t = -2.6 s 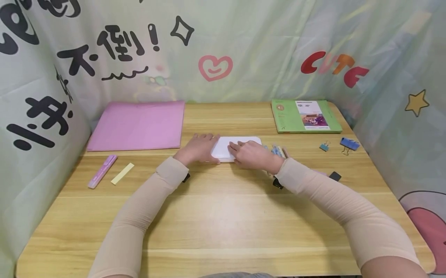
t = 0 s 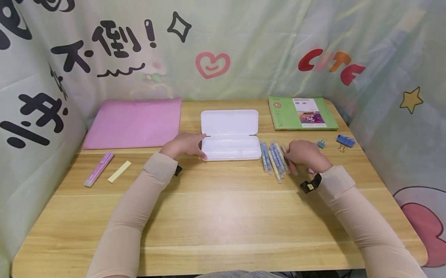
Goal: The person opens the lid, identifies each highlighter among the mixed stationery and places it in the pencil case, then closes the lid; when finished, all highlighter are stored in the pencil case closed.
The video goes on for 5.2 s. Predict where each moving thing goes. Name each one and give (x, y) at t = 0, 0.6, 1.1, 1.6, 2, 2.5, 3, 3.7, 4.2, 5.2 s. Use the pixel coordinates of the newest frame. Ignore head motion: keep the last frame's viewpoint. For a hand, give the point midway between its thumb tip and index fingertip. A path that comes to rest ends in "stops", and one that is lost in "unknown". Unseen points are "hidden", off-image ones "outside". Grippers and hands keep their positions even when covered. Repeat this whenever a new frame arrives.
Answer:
pink highlighter: (290, 160) (268, 136) (236, 143) (233, 147) stops
yellow highlighter: (286, 158) (286, 158) (286, 158) (286, 158) (286, 158) (286, 158) (283, 158) (274, 141) (235, 141) (231, 146)
right hand: (296, 160) (272, 140) (235, 143) (235, 147) (259, 142) (284, 149) (290, 156) (280, 145) (240, 140) (258, 139)

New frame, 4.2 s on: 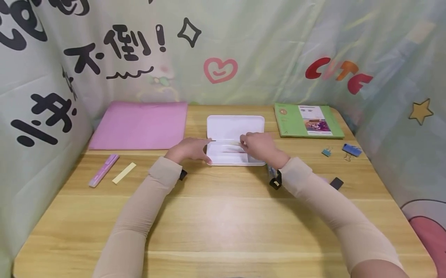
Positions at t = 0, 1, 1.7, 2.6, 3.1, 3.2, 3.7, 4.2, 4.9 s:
blue highlighter: (287, 166) (287, 166) (287, 166) (284, 157) (268, 142) (262, 143) (238, 146) stops
right hand: (246, 145) (264, 145) (290, 159) (290, 160) (271, 146) (266, 145) (242, 145) (244, 147) (286, 160)

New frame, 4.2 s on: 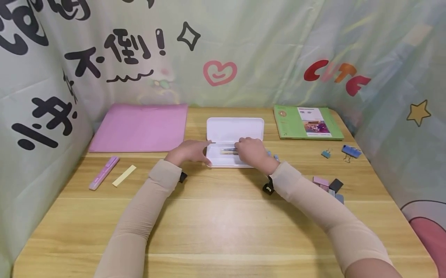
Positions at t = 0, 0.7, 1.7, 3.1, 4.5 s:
blue highlighter: hidden (283, 168) (279, 158) (237, 149) (237, 148)
right hand: (243, 149) (286, 162) (285, 160) (241, 147) (286, 169)

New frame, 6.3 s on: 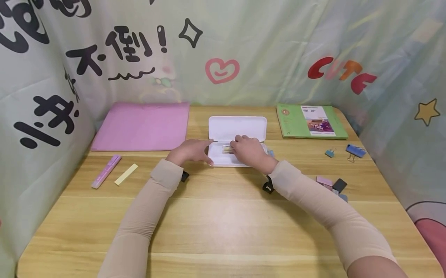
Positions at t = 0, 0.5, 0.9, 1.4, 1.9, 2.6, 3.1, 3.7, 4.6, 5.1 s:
blue highlighter: (276, 167) (276, 167) (276, 167) (276, 165) (278, 158) (241, 144) stops
gray-blue highlighter: (272, 167) (272, 167) (272, 167) (272, 167) (272, 167) (272, 167) (272, 167) (272, 167) (273, 165) (275, 151)
right hand: (236, 149) (263, 148) (283, 159) (284, 166) (286, 163) (247, 145) (243, 147) (259, 145) (279, 164) (283, 157)

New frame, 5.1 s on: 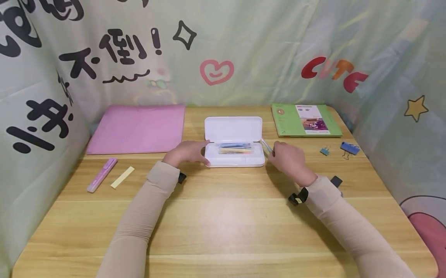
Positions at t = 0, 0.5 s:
gray-blue highlighter: (270, 150) (247, 145)
right hand: (278, 156) (255, 149)

